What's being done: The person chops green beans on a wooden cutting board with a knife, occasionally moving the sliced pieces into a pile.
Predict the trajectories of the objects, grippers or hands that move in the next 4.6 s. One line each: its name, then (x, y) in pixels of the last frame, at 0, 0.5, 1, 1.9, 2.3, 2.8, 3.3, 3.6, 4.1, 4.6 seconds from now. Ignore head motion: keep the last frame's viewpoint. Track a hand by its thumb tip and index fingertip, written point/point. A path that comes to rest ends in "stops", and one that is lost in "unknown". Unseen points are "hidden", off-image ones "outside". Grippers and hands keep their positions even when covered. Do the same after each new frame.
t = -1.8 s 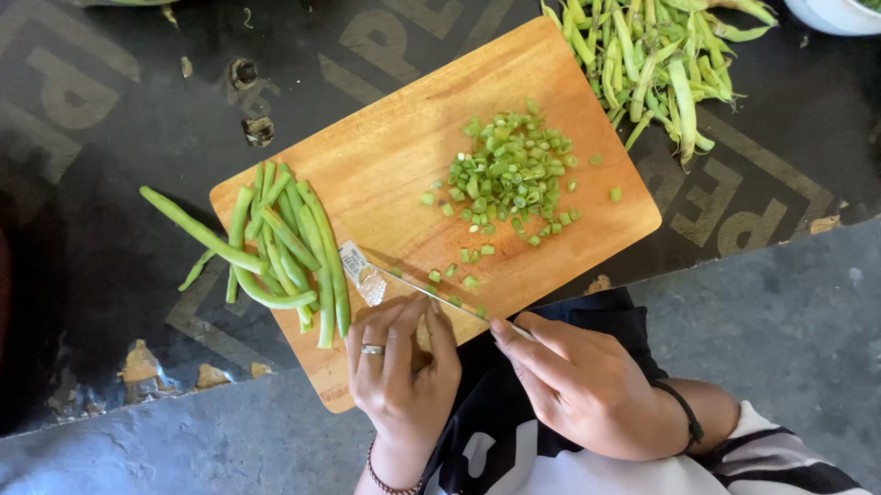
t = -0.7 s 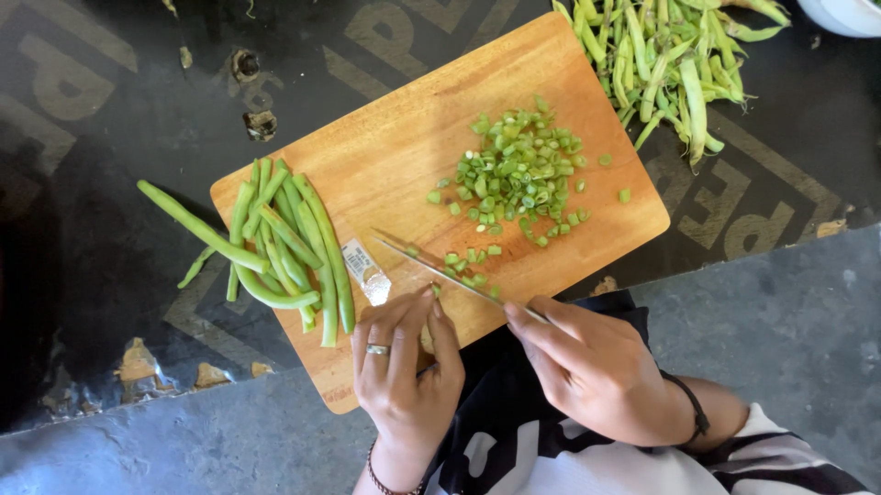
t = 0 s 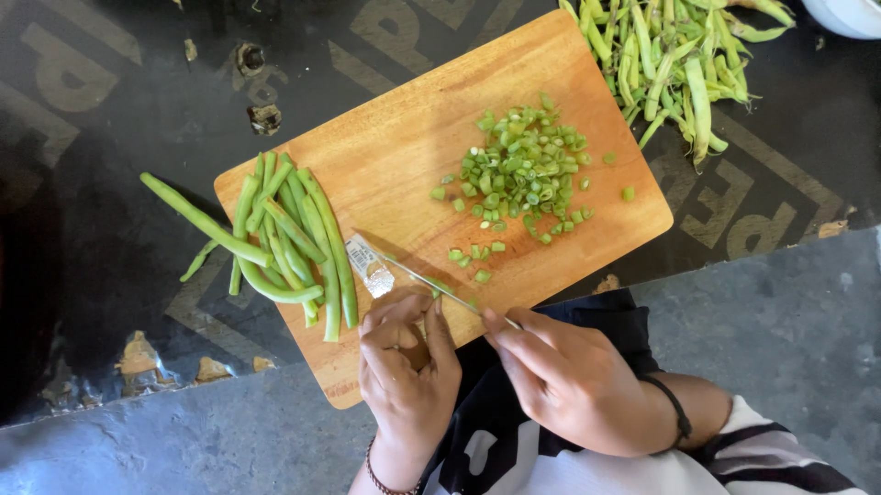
kitchen knife: (452, 296) (478, 289) (565, 262) (564, 303) (557, 294) (551, 294) (493, 280) (472, 295) (478, 318) (476, 305)
small bunch of green beans: hidden hidden hidden hidden hidden (396, 297) (401, 300) (393, 306) (402, 331) (399, 333)
pile of chopped green beans: (524, 165) (524, 165) (542, 200) (515, 197) (520, 186) stops
left hand: (436, 300)/(411, 321) (427, 300)/(417, 323) (495, 291)/(499, 252) (519, 324)/(565, 272) (368, 302)/(329, 276) (413, 325)/(388, 304) (411, 330)/(377, 298) (408, 324)/(381, 297) (431, 322)/(411, 298) (421, 333)/(412, 298)
right hand: (501, 351)/(490, 315) (534, 332)/(518, 313) (594, 300)/(602, 280) (637, 354)/(601, 332) (612, 329)/(611, 314) (595, 340)/(596, 311) (534, 317)/(520, 285) (528, 334)/(507, 303) (529, 363)/(520, 334) (528, 351)/(517, 322)

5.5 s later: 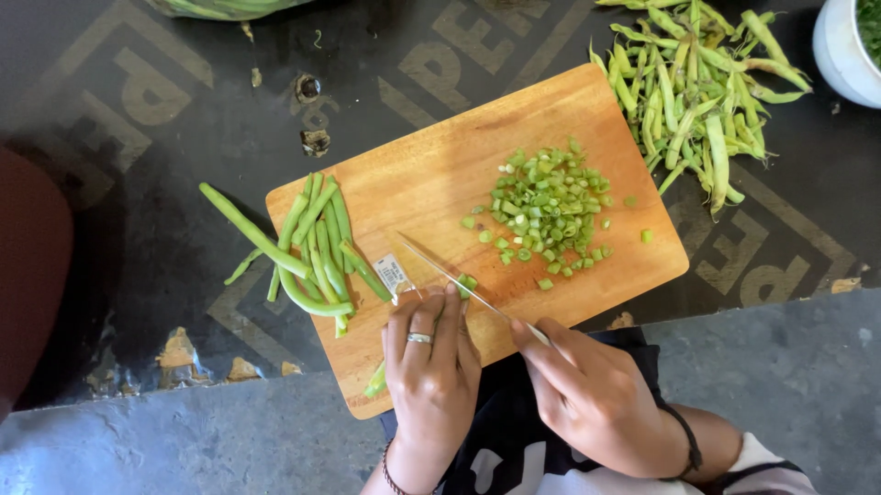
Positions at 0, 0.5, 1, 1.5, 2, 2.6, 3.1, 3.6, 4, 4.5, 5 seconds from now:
kitchen knife: (485, 302) (472, 294) (519, 312) (503, 305) (512, 306) (484, 304) (474, 294) (532, 316) (510, 321) (488, 306) (459, 294)
right hand: (535, 355)/(521, 322) (536, 360)/(505, 315) (574, 366)/(565, 334) (555, 356)/(538, 326) (560, 358)/(554, 330) (536, 368)/(525, 329) (520, 357)/(504, 311) (580, 375)/(575, 339) (555, 377)/(550, 346) (535, 370)/(524, 330) (514, 364)/(492, 310)

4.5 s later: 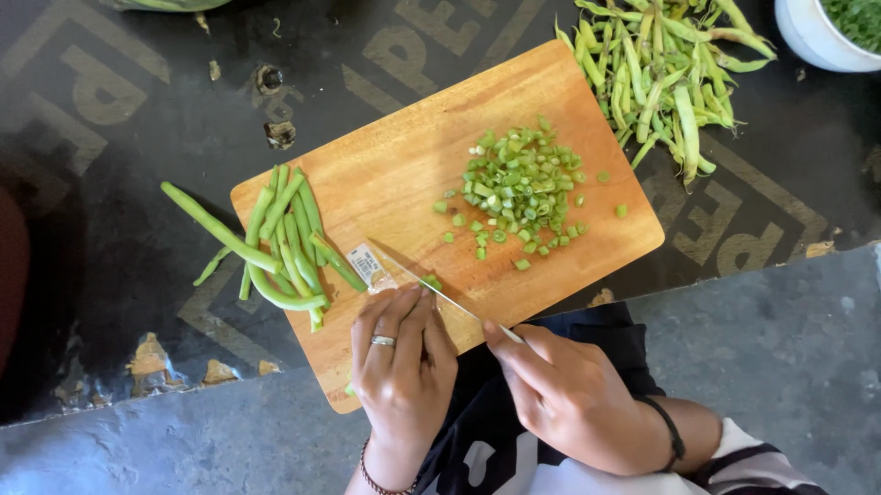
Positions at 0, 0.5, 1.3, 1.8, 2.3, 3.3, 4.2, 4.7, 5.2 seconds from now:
kitchen knife: (454, 302) (425, 293) (466, 314) (435, 302) (471, 293) (576, 308) (544, 304) (531, 286) (502, 230)
small bunch of green beans: (407, 319) (400, 326) (406, 331) (403, 331) (412, 328) (476, 318) (466, 326) (451, 293) (424, 271)
pile of chopped green beans: (522, 180) (522, 180) (522, 180) (522, 180) (522, 180) (565, 235) (487, 153) stops
left hand: (424, 307)/(425, 298) (420, 308)/(422, 300) (421, 310)/(420, 307) (428, 309)/(424, 308) (424, 307)/(425, 304) (476, 327)/(472, 307) (463, 333)/(464, 327) (447, 303)/(448, 294) (428, 282)/(414, 267)
right hand: (507, 362)/(491, 324) (486, 358)/(457, 306) (517, 365)/(505, 337) (499, 369)/(474, 321) (518, 342)/(501, 316) (609, 339)/(598, 316) (576, 333)/(576, 310) (560, 317)/(557, 290) (533, 262)/(534, 233)

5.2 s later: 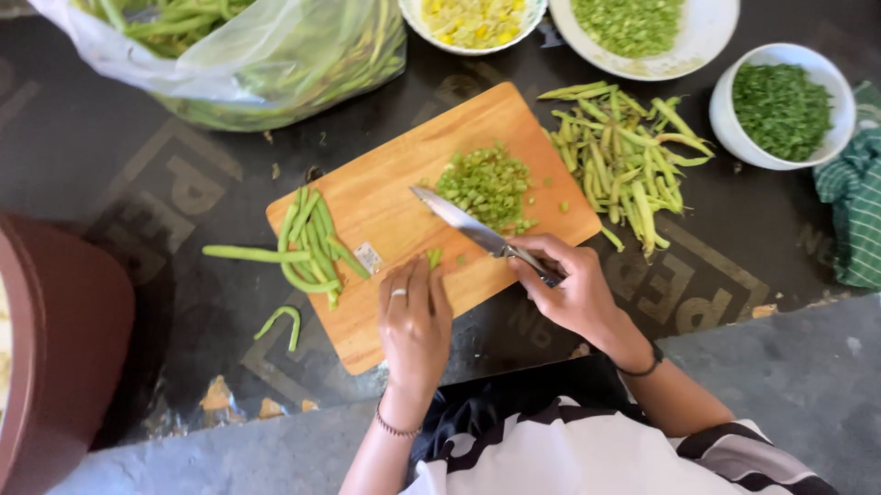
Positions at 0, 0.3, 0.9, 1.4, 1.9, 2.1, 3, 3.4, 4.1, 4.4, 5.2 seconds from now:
kitchen knife: (489, 239) (477, 267) (489, 270) (473, 279) (444, 269) (430, 257) (472, 278) (470, 280) (433, 261) (446, 269) (471, 280)
right hand: (512, 264)/(512, 242) (503, 299)/(500, 275) (513, 299)/(510, 278) (502, 310)/(493, 289) (477, 307)/(461, 279) (462, 293)/(445, 265) (505, 313)/(496, 294) (509, 317)/(496, 296) (476, 303)/(453, 271) (488, 306)/(468, 280) (506, 315)/(498, 297)

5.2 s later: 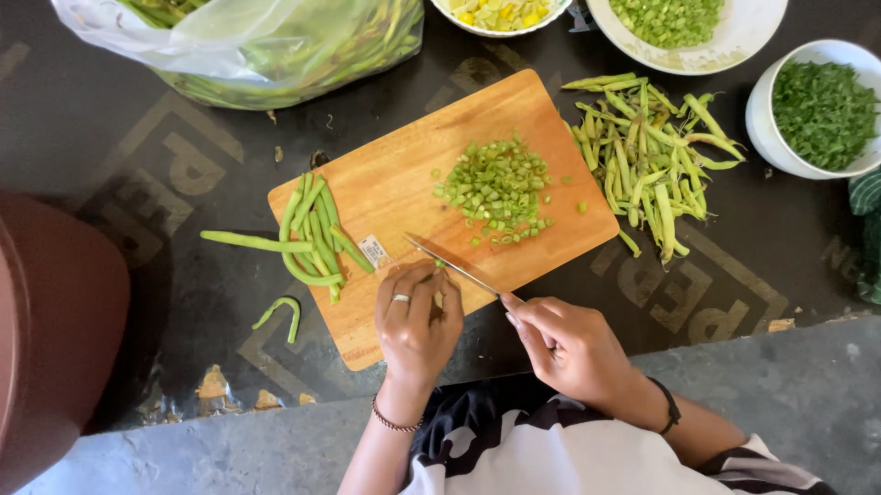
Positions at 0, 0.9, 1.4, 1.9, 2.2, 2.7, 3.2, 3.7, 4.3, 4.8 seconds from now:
kitchen knife: (480, 283) (439, 265) (492, 264) (479, 288) (476, 292) (467, 292) (439, 277) (476, 254) (490, 273) (482, 284)
small bunch of green beans: (438, 275) (432, 274) (439, 300) (428, 297) (421, 300) (416, 305) (413, 297) (413, 302) (426, 292) (427, 292)
left hand: (439, 274)/(437, 275) (443, 278)/(439, 276) (439, 279)/(438, 276) (437, 280)/(433, 281) (430, 286)/(427, 281) (425, 284)/(420, 282) (422, 280)/(419, 278) (424, 281)/(417, 279) (437, 287)/(415, 273) (432, 286)/(427, 282)
right hand: (516, 322)/(508, 302) (476, 308)/(462, 276) (522, 303)/(516, 283) (512, 327)/(502, 305) (510, 330)/(501, 309) (503, 332)/(488, 307) (474, 320)/(457, 290) (504, 290)/(500, 271) (516, 308)/(512, 287) (510, 319)/(506, 302)

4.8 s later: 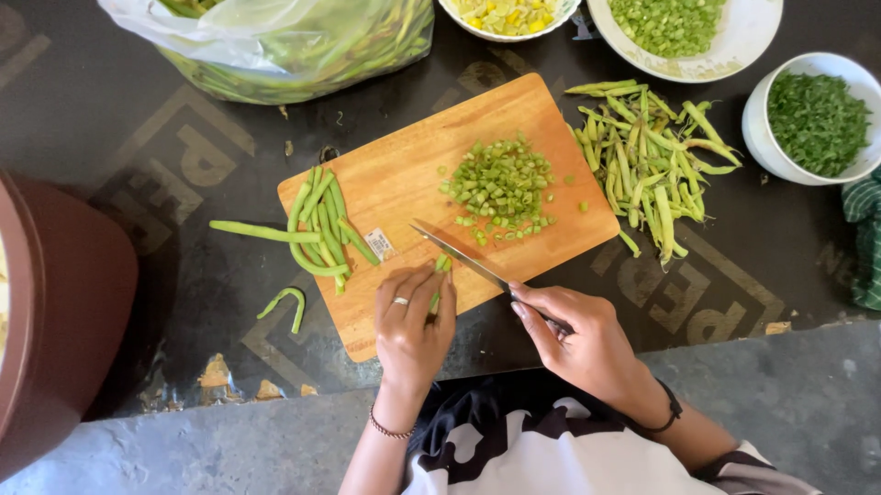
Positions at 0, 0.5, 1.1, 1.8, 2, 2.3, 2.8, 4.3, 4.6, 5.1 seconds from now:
kitchen knife: (491, 276) (482, 280) (485, 276) (499, 274) (499, 272) (496, 271) (514, 269) (487, 281) (483, 283) (473, 279)
left hand: (443, 277)/(438, 273) (441, 273)/(436, 269) (446, 275)/(441, 261) (445, 272)/(438, 267) (441, 270)/(431, 262) (444, 268)/(430, 254) (454, 274)/(445, 256) (442, 276)/(433, 271) stops
right hand: (519, 311)/(515, 294) (513, 317)/(507, 298) (515, 313)/(506, 293) (522, 308)/(517, 288) (524, 304)/(519, 284) (522, 305)/(516, 280) (538, 304)/(535, 284) (514, 313)/(508, 291) (511, 318)/(501, 297) (507, 314)/(500, 301)

